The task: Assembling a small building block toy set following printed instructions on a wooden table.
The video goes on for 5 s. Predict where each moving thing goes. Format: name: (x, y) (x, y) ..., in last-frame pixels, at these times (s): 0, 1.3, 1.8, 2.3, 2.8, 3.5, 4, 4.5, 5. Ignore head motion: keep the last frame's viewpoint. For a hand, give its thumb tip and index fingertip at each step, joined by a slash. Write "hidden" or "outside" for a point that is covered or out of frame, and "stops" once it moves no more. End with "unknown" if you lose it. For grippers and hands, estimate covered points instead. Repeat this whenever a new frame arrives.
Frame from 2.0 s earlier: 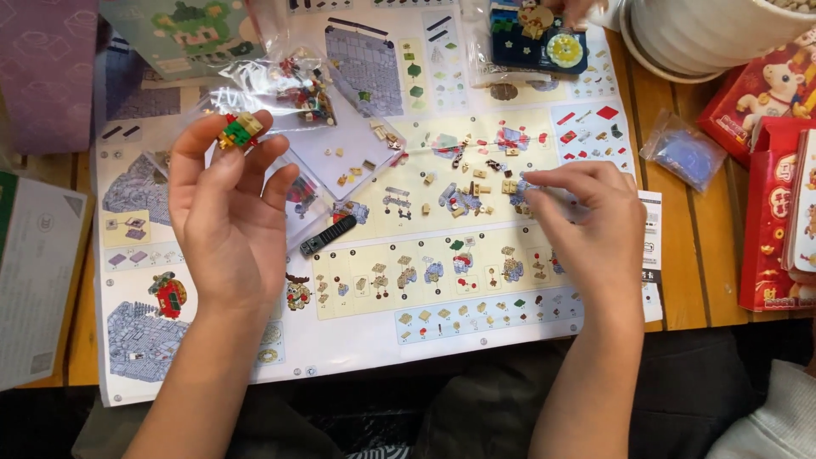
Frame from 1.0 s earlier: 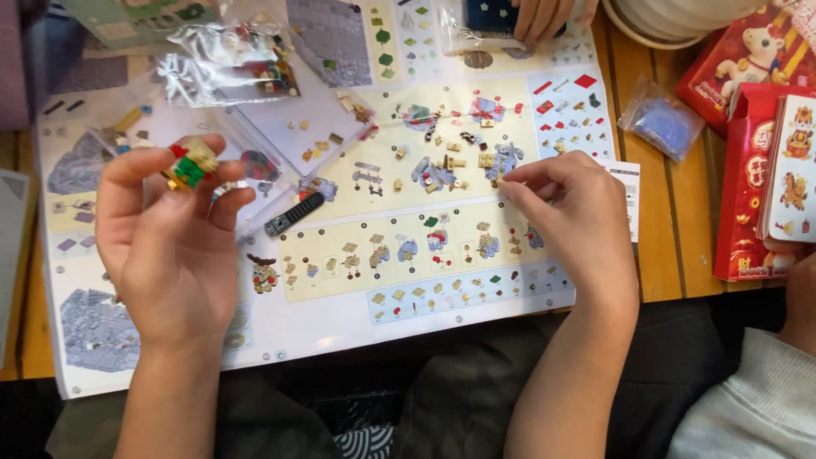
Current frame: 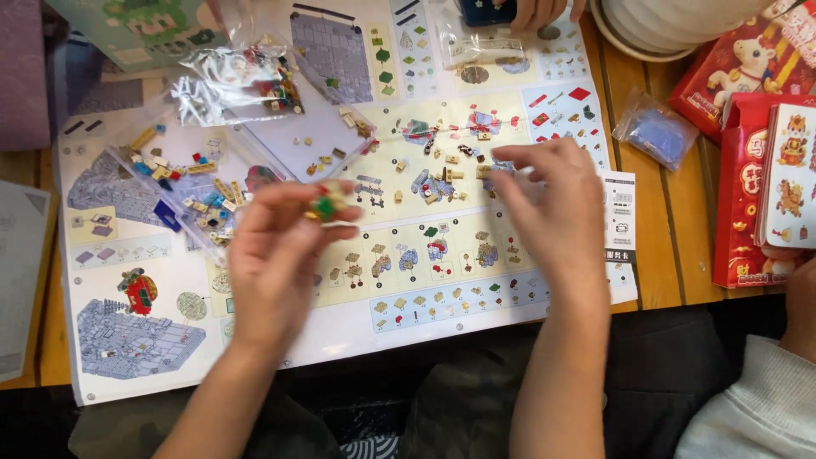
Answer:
tan, green and red block figure: (328, 204) (402, 206) (400, 208) (396, 207) (295, 161) (137, 135) (289, 176) (352, 205) (370, 213)
left hand: (317, 225)/(317, 202) (391, 224)/(395, 209) (388, 224)/(392, 209) (382, 222)/(389, 207) (282, 178)/(279, 156) (138, 163)/(116, 131) (276, 196)/(277, 174) (334, 218)/(341, 196) (352, 228)/(353, 189)
right hand: (490, 175)/(492, 152) (525, 163)/(528, 143) (514, 160)/(516, 146) (503, 156)/(499, 144) (504, 176)/(486, 141) (638, 123)/(637, 110) (390, 193)/(391, 192) (377, 219)/(392, 194) (382, 231)/(393, 210)

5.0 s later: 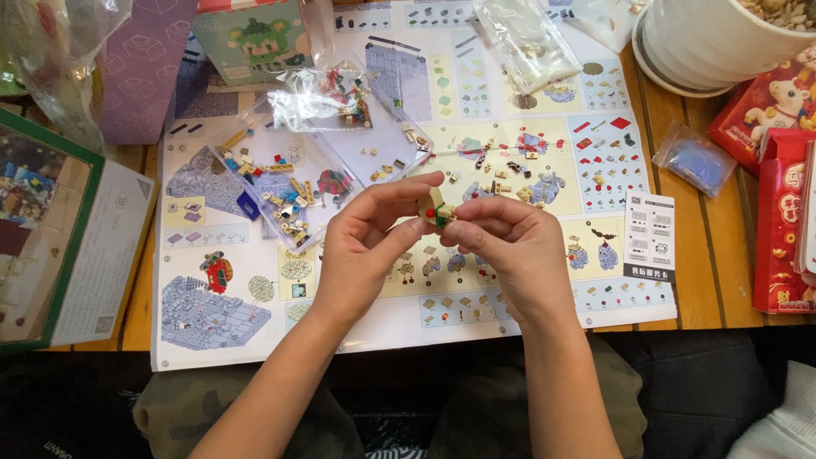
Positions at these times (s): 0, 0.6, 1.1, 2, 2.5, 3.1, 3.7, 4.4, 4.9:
tan, green and red block figure: (439, 212) (441, 221) (439, 235) (440, 212) (453, 223) (423, 206) (424, 202) (435, 225) (425, 230)
left hand: (425, 222)/(429, 189) (426, 236)/(428, 199) (425, 246)/(433, 213) (427, 224)/(426, 185) (438, 226)/(457, 216) (417, 213)/(424, 186) (409, 212)/(429, 181) (416, 219)/(440, 207) (402, 213)/(419, 198)
right hand: (446, 229)/(455, 213) (446, 237)/(455, 221) (450, 253)/(456, 237) (440, 243)/(463, 188) (445, 231)/(456, 198) (459, 234)/(497, 152) (458, 183)/(458, 174) (444, 233)/(445, 214) (437, 236)/(434, 219)

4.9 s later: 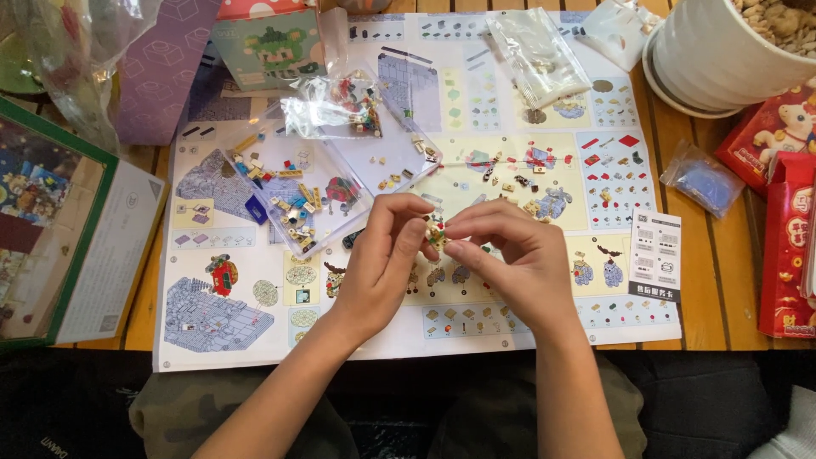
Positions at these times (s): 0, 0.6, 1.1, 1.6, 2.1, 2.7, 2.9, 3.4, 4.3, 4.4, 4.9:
tan, green and red block figure: (435, 237) (449, 221) (454, 236) (450, 232) (459, 226) (446, 227) (447, 228) (437, 220) (447, 219) (447, 220) (449, 231)
left hand: (413, 219)/(430, 205) (435, 233)/(449, 191) (448, 254)/(451, 207) (446, 251)/(444, 214) (437, 236)/(466, 195) (423, 233)/(446, 193) (431, 225)/(450, 190) (418, 213)/(440, 196) (434, 226)/(447, 186) (433, 227)/(447, 186) (435, 233)/(451, 207)
right hand: (446, 244)/(444, 227) (454, 235)/(469, 202) (462, 250)/(466, 227) (473, 225)/(456, 219) (449, 237)/(446, 219) (439, 237)/(432, 205) (440, 249)/(451, 197) (534, 212)/(545, 205) (459, 236)/(461, 212) (461, 236)/(461, 213) (460, 244)/(462, 228)

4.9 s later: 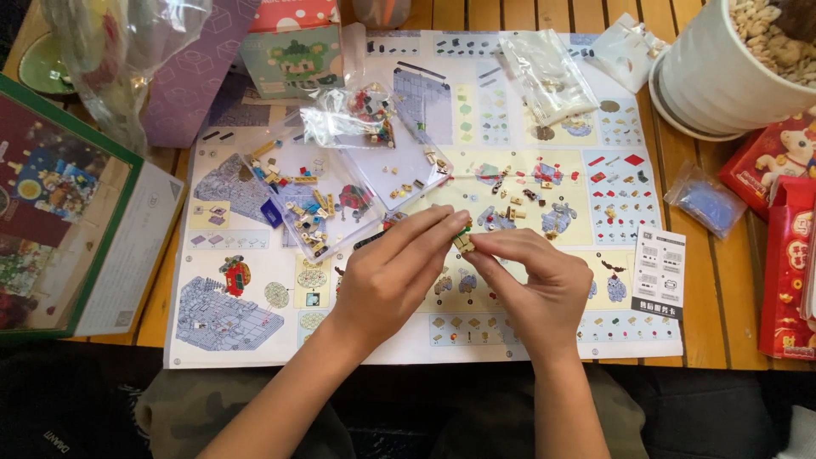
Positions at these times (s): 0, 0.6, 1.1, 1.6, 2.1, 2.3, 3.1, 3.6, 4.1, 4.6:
tan, green and red block figure: (463, 240) (463, 240) (467, 246) (461, 249) (465, 251) (470, 258) (462, 240) (472, 254) (478, 251) (474, 247)
left hand: (450, 241)/(467, 216) (444, 242)/(466, 215) (450, 245)/(475, 222) (445, 261)/(443, 235) (446, 256)/(447, 242) (453, 263)/(453, 252) (456, 257)/(448, 233) (464, 268)/(463, 263) (469, 256)/(480, 236) (467, 252)/(478, 230)
right hand: (471, 253)/(475, 238) (473, 247)/(472, 234) (476, 254)/(475, 240) (453, 270)/(462, 226) (456, 270)/(464, 224) (457, 276)/(464, 231) (457, 279)/(470, 239) (462, 281)/(469, 221) (466, 263)/(473, 220) (457, 259)/(470, 218)

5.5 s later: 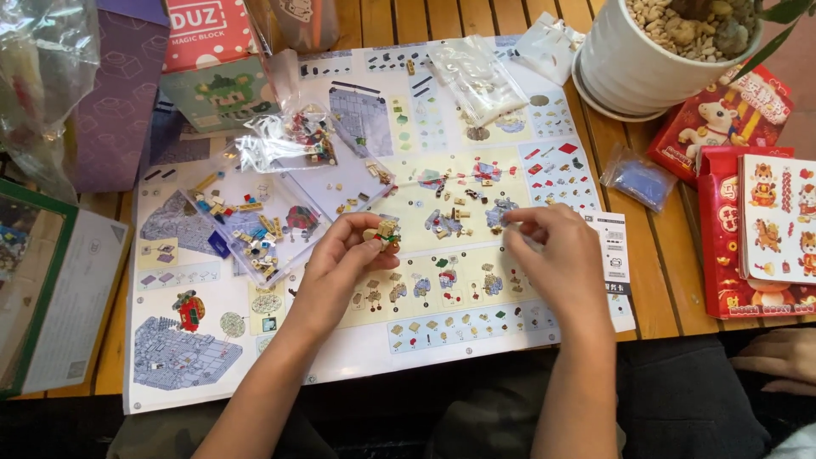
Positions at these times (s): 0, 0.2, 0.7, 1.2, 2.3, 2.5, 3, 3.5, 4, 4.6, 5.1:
tan, green and red block figure: (384, 236) (384, 236) (389, 240) (392, 238) (410, 244) (423, 238) (421, 235) (423, 252) (424, 251) (424, 257) (398, 236)
left hand: (373, 242)/(382, 226) (372, 245)/(384, 227) (390, 258)/(390, 232) (400, 258)/(396, 230) (410, 253)/(417, 236) (422, 255)/(423, 233) (425, 249)/(420, 226) (424, 266)/(426, 232) (425, 268)/(421, 233) (426, 272)/(415, 240) (401, 250)/(391, 229)
right hand: (509, 235)/(508, 216) (499, 229)/(493, 217) (492, 231)/(491, 211) (491, 224)/(494, 214) (505, 217)/(507, 212) (506, 216)/(507, 210) (507, 230)/(506, 219) (505, 222)/(505, 213) (506, 220)/(498, 208) (516, 216)/(506, 199) (528, 209)/(513, 195)

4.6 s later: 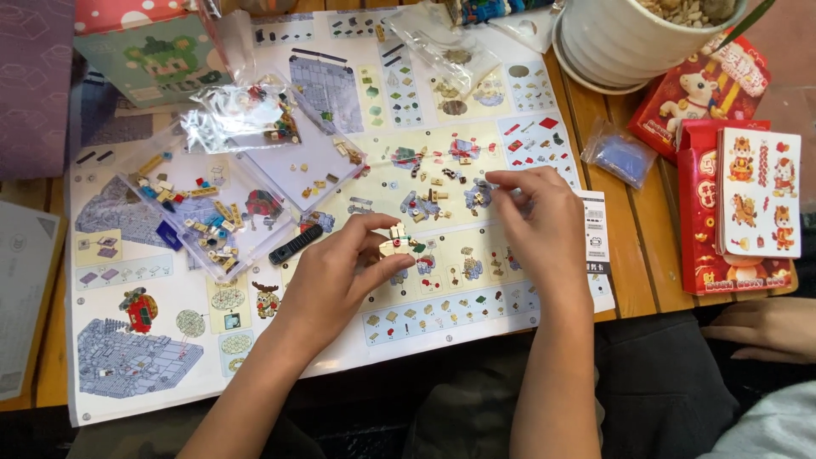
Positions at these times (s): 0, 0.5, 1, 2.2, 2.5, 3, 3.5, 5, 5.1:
tan, green and red block figure: (400, 242) (372, 221) (373, 219) (368, 223) (383, 231) (382, 232) (382, 235) (358, 210) (359, 210)
left hand: (403, 259)/(390, 225) (375, 236)/(364, 213) (381, 237)/(375, 193) (379, 245)/(353, 203) (392, 256)/(370, 212) (388, 248)/(380, 205) (358, 240)/(368, 204) (347, 219)/(360, 193) (348, 220)/(360, 188)
right hand: (497, 195)/(487, 178) (510, 188)/(494, 173) (479, 203)/(481, 187) (481, 194)/(486, 181) (443, 211)/(440, 186) (380, 249)/(384, 200) (362, 247)/(374, 199) (490, 186)/(496, 164) (484, 186)/(484, 167)

